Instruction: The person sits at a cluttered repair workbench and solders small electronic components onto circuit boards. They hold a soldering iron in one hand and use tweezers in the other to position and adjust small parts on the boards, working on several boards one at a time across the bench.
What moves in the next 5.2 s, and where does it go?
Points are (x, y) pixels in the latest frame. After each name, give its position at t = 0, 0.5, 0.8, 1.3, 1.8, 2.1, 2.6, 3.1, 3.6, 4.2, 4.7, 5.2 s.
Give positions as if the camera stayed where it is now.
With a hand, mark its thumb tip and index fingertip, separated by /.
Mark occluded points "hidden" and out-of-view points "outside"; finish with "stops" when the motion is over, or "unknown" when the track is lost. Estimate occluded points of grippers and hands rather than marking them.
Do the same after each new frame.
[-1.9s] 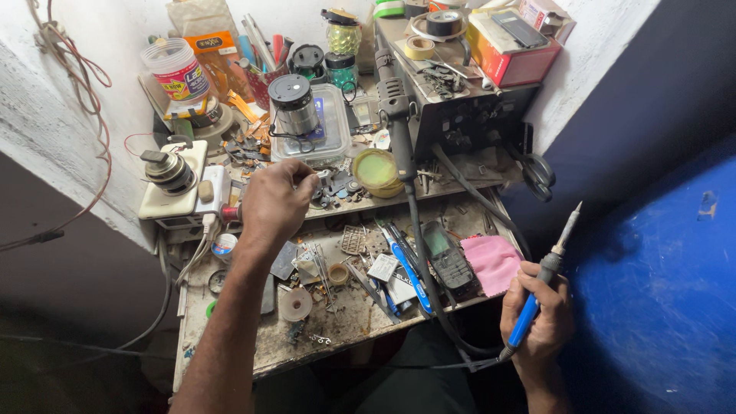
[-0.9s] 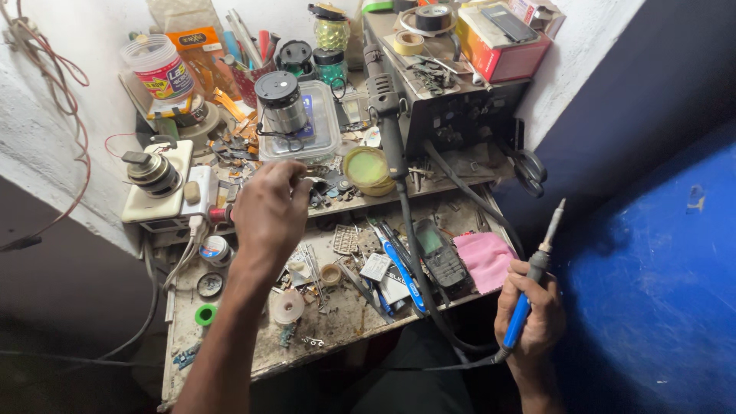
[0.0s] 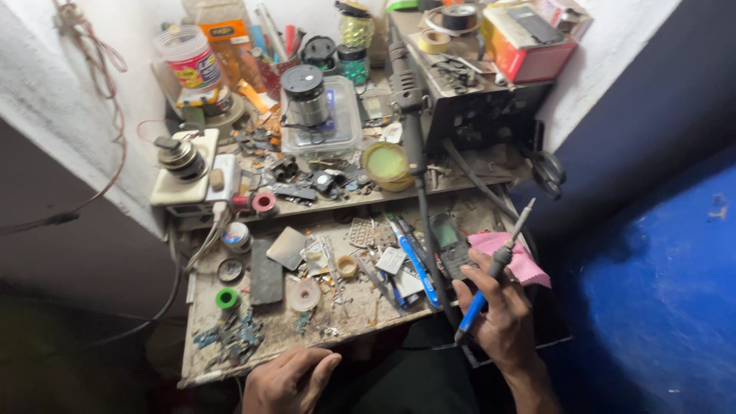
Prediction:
blue-handled soldering iron: (492, 274) (449, 271) (467, 277) (471, 277) (405, 315) (366, 315) (378, 309) (380, 311) (378, 310) (346, 304) (394, 324) (413, 312)
whitish flat round spool: (304, 296) (304, 296) (304, 296) (304, 296) (304, 296) (304, 296) (311, 291) (339, 262) (364, 238) stops
left hand: (335, 359)/(328, 355) (342, 373)/(335, 362) (371, 346)/(361, 335) (403, 293)/(393, 258) (288, 362)/(289, 337) (313, 340)/(306, 329) (305, 319)/(301, 296) (317, 257)/(305, 266) (299, 324)/(295, 318) (309, 328)/(299, 326) (307, 326)/(297, 313) (310, 325)/(300, 310)
right hand: (456, 284)/(470, 265) (429, 283)/(426, 268) (439, 283)/(443, 272) (437, 290)/(446, 272) (384, 322)/(382, 315) (366, 332)/(346, 321) (359, 320)/(354, 313) (360, 322)/(356, 313) (356, 322)/(356, 315) (332, 328)/(325, 316) (383, 330)/(374, 305) (399, 310)/(399, 292)

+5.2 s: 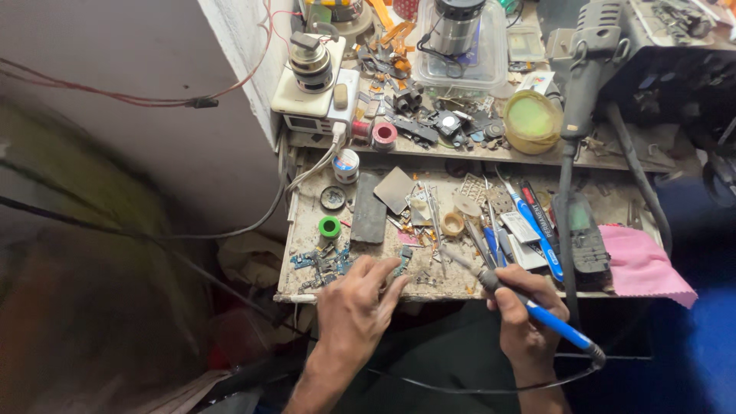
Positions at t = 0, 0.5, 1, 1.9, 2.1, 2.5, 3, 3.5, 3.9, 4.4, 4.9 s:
blue-handled soldering iron: (515, 299) (532, 291) (535, 293) (499, 306) (495, 303) (491, 302) (493, 303) (501, 293) (460, 303) (493, 327) (497, 307)
metal tweezers: (435, 216) (415, 207) (392, 196) (350, 267) (356, 267) (359, 269) (358, 269) (353, 271) (359, 301) (329, 299) (349, 271)
left hand: (405, 282)/(396, 264) (440, 250)/(444, 247) (386, 187)/(389, 184) (375, 271)/(374, 260) (375, 271)/(376, 260) (378, 271)/(375, 261) (378, 273)/(377, 262) (371, 274)/(369, 265) (375, 315)/(372, 303) (348, 312)/(344, 298) (375, 275)/(370, 266)
right hand: (499, 292)/(502, 272) (535, 296)/(531, 263) (542, 300)/(539, 263) (475, 291)/(472, 282) (471, 293)/(468, 282) (466, 292)/(467, 280) (468, 295)/(468, 282) (479, 292)/(479, 266) (426, 319)/(438, 293) (460, 342)/(477, 327) (484, 306)/(477, 280)

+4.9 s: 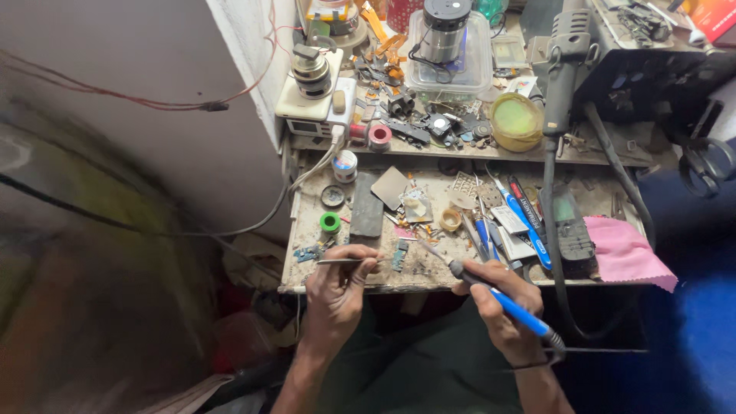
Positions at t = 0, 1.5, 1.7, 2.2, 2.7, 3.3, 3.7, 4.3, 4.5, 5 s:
blue-handled soldering iron: (488, 291) (483, 232) (502, 254) (516, 292) (487, 291) (482, 295) stops
right hand: (476, 290)/(469, 266) (463, 236)/(474, 222) (477, 257)/(488, 243) (500, 284)/(499, 267) (465, 291)/(467, 270) (462, 297)/(459, 278) stops

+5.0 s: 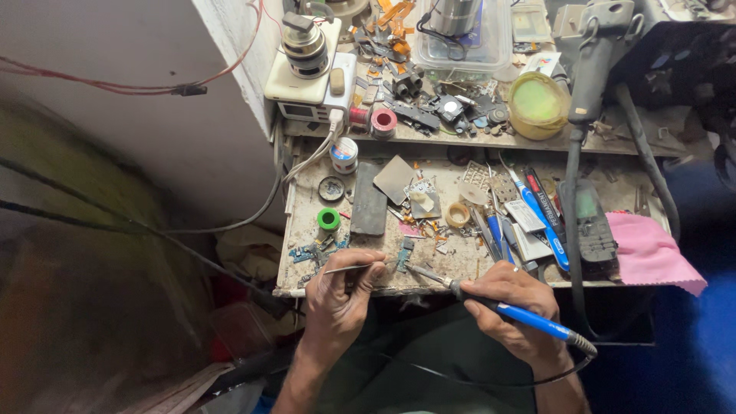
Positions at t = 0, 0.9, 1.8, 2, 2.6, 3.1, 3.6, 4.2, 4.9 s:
blue-handled soldering iron: (495, 305) (543, 318) (502, 316) (501, 315) stops
left hand: (381, 268)/(372, 258) (379, 273)/(370, 265) (382, 273)/(371, 263) (381, 274)/(372, 263) (381, 274)/(372, 263) (382, 274)/(373, 263) (382, 272)/(373, 262) (381, 274)/(373, 263) (380, 278)/(373, 273)
right hand: (471, 304)/(469, 286) (522, 301)/(523, 298) (472, 305)/(474, 292) (471, 306)/(473, 291) (470, 304)/(473, 289) (470, 304)/(475, 289) (471, 303)/(476, 288) (471, 300)/(474, 285) (479, 298)/(476, 289)

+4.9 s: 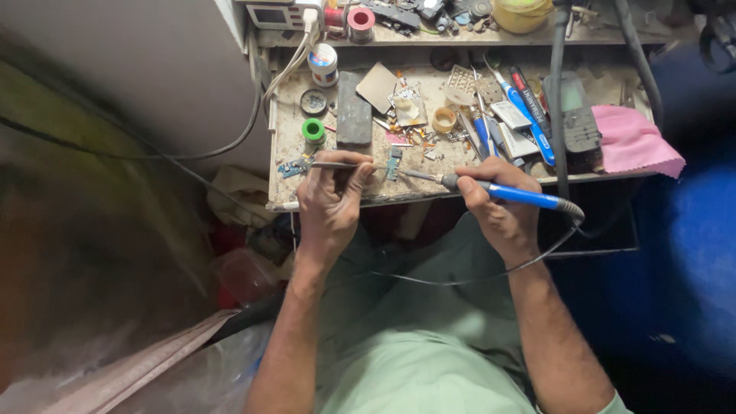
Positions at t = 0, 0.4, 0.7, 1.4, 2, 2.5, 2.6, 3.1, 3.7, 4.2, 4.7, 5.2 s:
right hand: (464, 181)/(462, 174) (465, 183)/(463, 173) (464, 181)/(465, 174) (459, 163)/(461, 159) (464, 167)/(463, 164) stops

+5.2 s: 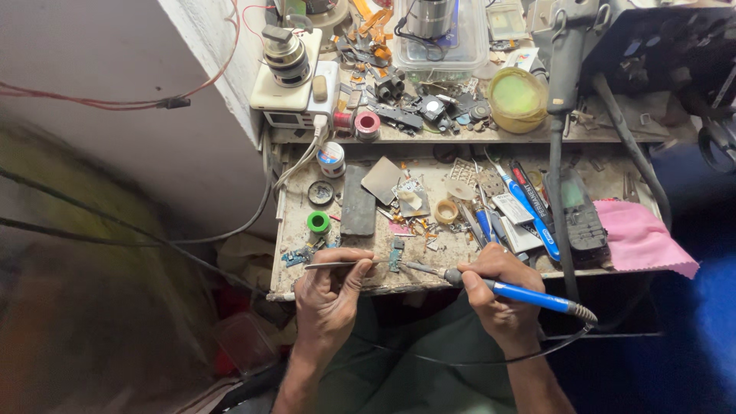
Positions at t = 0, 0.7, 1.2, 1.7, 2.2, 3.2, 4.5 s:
right hand: (466, 274)/(465, 271) (467, 273)/(465, 268) (467, 270)/(466, 268) (466, 270)/(465, 267) (471, 274)/(468, 271) (497, 264)/(480, 255) (467, 289)/(465, 278)

